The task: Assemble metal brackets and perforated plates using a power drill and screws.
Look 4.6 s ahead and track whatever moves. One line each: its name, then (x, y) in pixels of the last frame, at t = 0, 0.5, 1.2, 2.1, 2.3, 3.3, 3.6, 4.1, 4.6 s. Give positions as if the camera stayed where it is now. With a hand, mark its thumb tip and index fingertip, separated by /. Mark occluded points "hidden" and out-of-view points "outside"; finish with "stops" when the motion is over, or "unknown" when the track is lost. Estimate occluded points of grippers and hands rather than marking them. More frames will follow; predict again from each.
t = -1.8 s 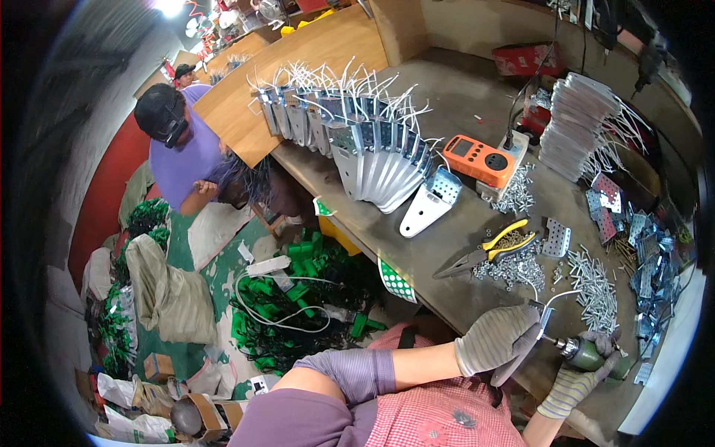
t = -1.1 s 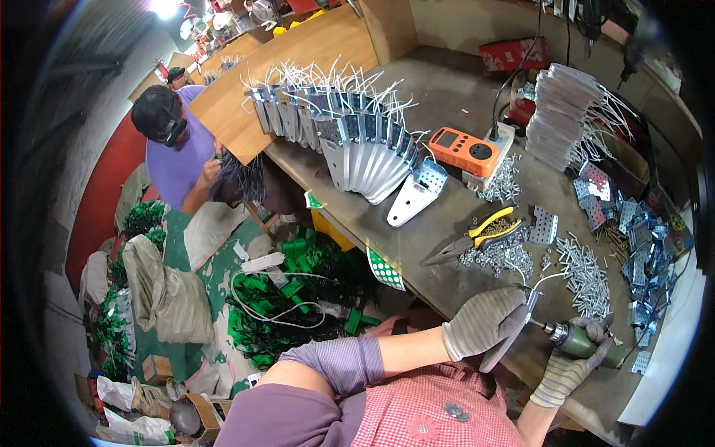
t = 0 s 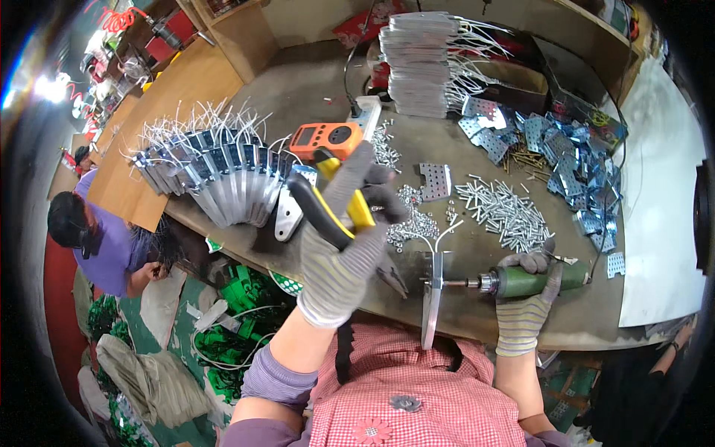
yellow-handled pliers: (346, 226) (442, 232) (411, 169) (389, 185) stops
left hand: (380, 228)/(363, 151) (458, 263)/(486, 192) (425, 181)/(419, 164) (413, 338)/(413, 293) (413, 329)/(417, 278) (385, 268)/(390, 247) (388, 267)/(387, 263) (402, 284)/(404, 277) (416, 297)/(411, 288)
right hand: (561, 264)/(553, 241) (559, 265)/(548, 243) (567, 268)/(547, 242) (564, 269)/(554, 248) (561, 273)/(556, 251) (561, 275)/(559, 247) (560, 274)/(556, 245) (560, 274)/(552, 262) (555, 273)/(551, 253)

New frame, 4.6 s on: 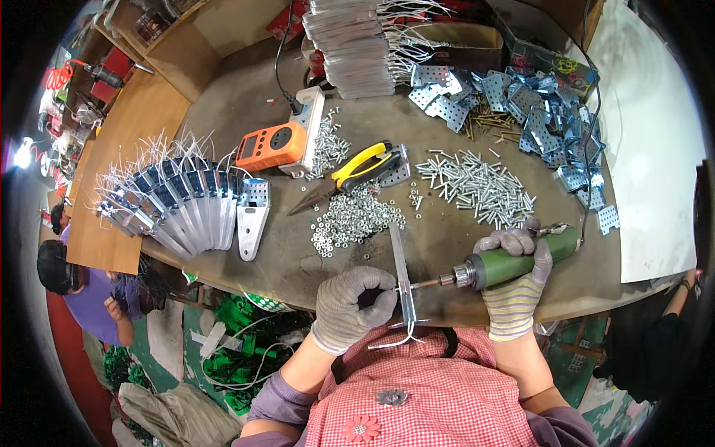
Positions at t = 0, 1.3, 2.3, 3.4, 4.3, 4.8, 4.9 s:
yellow-handled pliers: (344, 179) (373, 161) (369, 260) (346, 250) (340, 234) (341, 229) (335, 228)
wired metal bracket assembly with perforated plates: (403, 277) (403, 276) hidden (411, 305) (409, 305) (408, 294) (401, 279)
left hand: (393, 293)/(386, 284) (362, 178)/(353, 162) (422, 258)/(436, 235) (409, 252)/(406, 222) (400, 241)/(404, 200) (388, 248)/(399, 163) (382, 249)/(388, 167)
right hand: (543, 242)/(535, 221) (549, 238)/(531, 213) (541, 238)/(528, 223) (579, 242)/(551, 226) (562, 235)/(545, 232) (564, 236)/(543, 210) (563, 235)/(542, 210)

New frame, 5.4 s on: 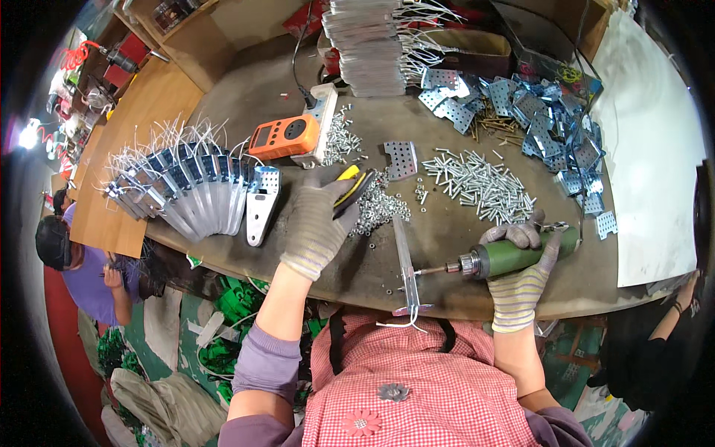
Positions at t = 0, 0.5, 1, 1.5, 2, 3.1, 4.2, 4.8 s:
green electric screwdriver: (517, 253) (517, 253) (520, 249) (521, 248) (514, 253) (517, 252) (584, 207) (586, 225)
yellow-handled pliers: (346, 189) (331, 207) stops
wired metal bracket assembly with perforated plates: (406, 268) (407, 268) (407, 265) (406, 268) (407, 265) (412, 264) (255, 189) (263, 186)
left hand: (350, 205)/(351, 183) (365, 250)/(365, 247) (396, 279)/(395, 271) (395, 280)/(391, 272) (398, 277)/(394, 271) (411, 271)/(407, 268) (277, 208)/(249, 205) (298, 179)/(276, 159)
right hand: (560, 233)/(542, 210) (562, 233)/(544, 213) (577, 245)/(551, 214) (581, 237)/(548, 213) (560, 234)/(541, 223) (557, 236)/(541, 220) (586, 239)/(601, 201) (396, 296)/(398, 291)

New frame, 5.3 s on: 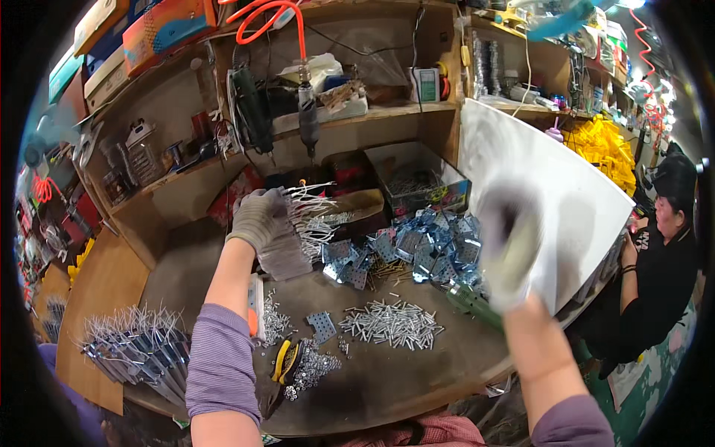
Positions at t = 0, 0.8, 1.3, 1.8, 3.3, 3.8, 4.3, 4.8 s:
tapered metal bracket with white wires: (271, 201) (341, 371) (376, 401) (364, 411) (374, 418) (394, 377) (423, 348) (379, 402)
perforated metal plate: hidden (433, 240) (393, 341) (356, 391) (357, 387) (382, 347) (420, 323) hidden
perforated metal plate: hidden hidden hidden hidden (357, 279) (357, 279) (362, 333) (368, 385)
left hand: (281, 215)/(277, 190) (317, 355)/(343, 347) (365, 400)/(379, 381) (355, 401)/(372, 392) (368, 407)/(373, 395) (404, 384)/(397, 371) (353, 272)/(347, 255) (358, 390)/(349, 377)
right hand: (485, 204)/(488, 198) (431, 251)/(433, 242) (405, 338)/(399, 332) (386, 335)/(380, 329) (367, 403)/(368, 388) (392, 394)/(390, 357) (427, 357)/(423, 322) (391, 409)/(366, 373)

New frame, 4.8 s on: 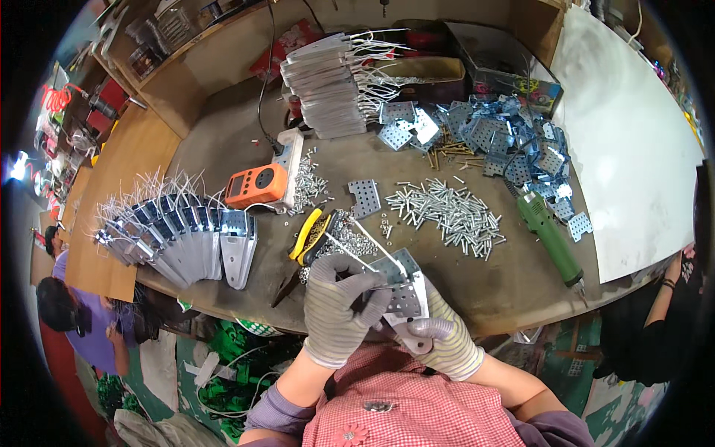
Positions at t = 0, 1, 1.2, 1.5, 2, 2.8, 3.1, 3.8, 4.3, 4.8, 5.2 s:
green electric screwdriver: (551, 238) (551, 238) (551, 238) (551, 238) (551, 238) (492, 272) stops
tapered metal bracket with white wires: (407, 313) (390, 315) (386, 318) (385, 317) (382, 317) (387, 316) (387, 316) (391, 314) stops
perforated metal plate: (399, 286) (379, 286) (376, 288) (375, 285) (370, 288) (377, 287) (377, 289) (383, 288) stops
left hand: (385, 291)/(378, 271) (358, 286)/(358, 264) (359, 286)/(360, 263) (360, 281)/(358, 259) (386, 304)/(368, 269) (395, 304)/(369, 266) (396, 307)/(368, 267) (390, 310)/(363, 255) (324, 289)/(323, 275) (330, 298)/(327, 294) (353, 305)/(351, 296)
right hand: (420, 327)/(399, 269) (403, 342)/(381, 277) (397, 344)/(379, 276) (401, 338)/(380, 277) (446, 305)/(455, 264) (524, 247)/(507, 229) (521, 251)/(508, 236) (520, 249)/(507, 225) (521, 247)/(505, 221) unknown

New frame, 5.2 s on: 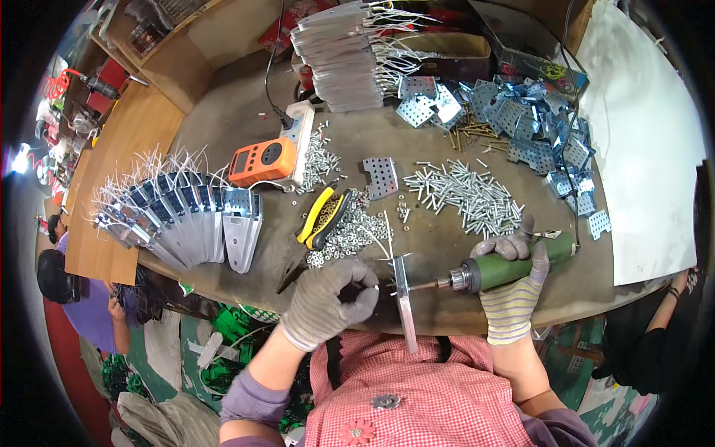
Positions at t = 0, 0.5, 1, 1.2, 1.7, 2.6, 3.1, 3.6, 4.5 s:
tapered metal bracket with white wires: (404, 303) (405, 305) (404, 306) (405, 306) (405, 308) (391, 281) (397, 278) (393, 280) (392, 281)
perforated metal plate: (404, 274) (403, 275) (402, 277) (403, 277) (403, 278) (400, 309) (409, 307) (402, 310) (400, 311)
perforated metal plate: (397, 276) (396, 277) (396, 279) (395, 278) (395, 276) (392, 310) (401, 308) (395, 311) (392, 312)
left hand: (365, 295)/(362, 285) (386, 299)/(382, 291) (396, 287)/(391, 289) (399, 289)/(391, 293) (401, 295)/(395, 289) (385, 331)/(382, 280) (348, 269)/(351, 260) (353, 273)/(352, 265) (385, 293)/(378, 295)
right hand: (543, 243)/(529, 215) (546, 244)/(532, 226) (546, 244)/(530, 227) (545, 243)/(529, 226) (543, 241)/(524, 254) (549, 247)/(529, 225) (553, 247)/(534, 224) (549, 249)/(530, 226) (544, 248)/(528, 232)

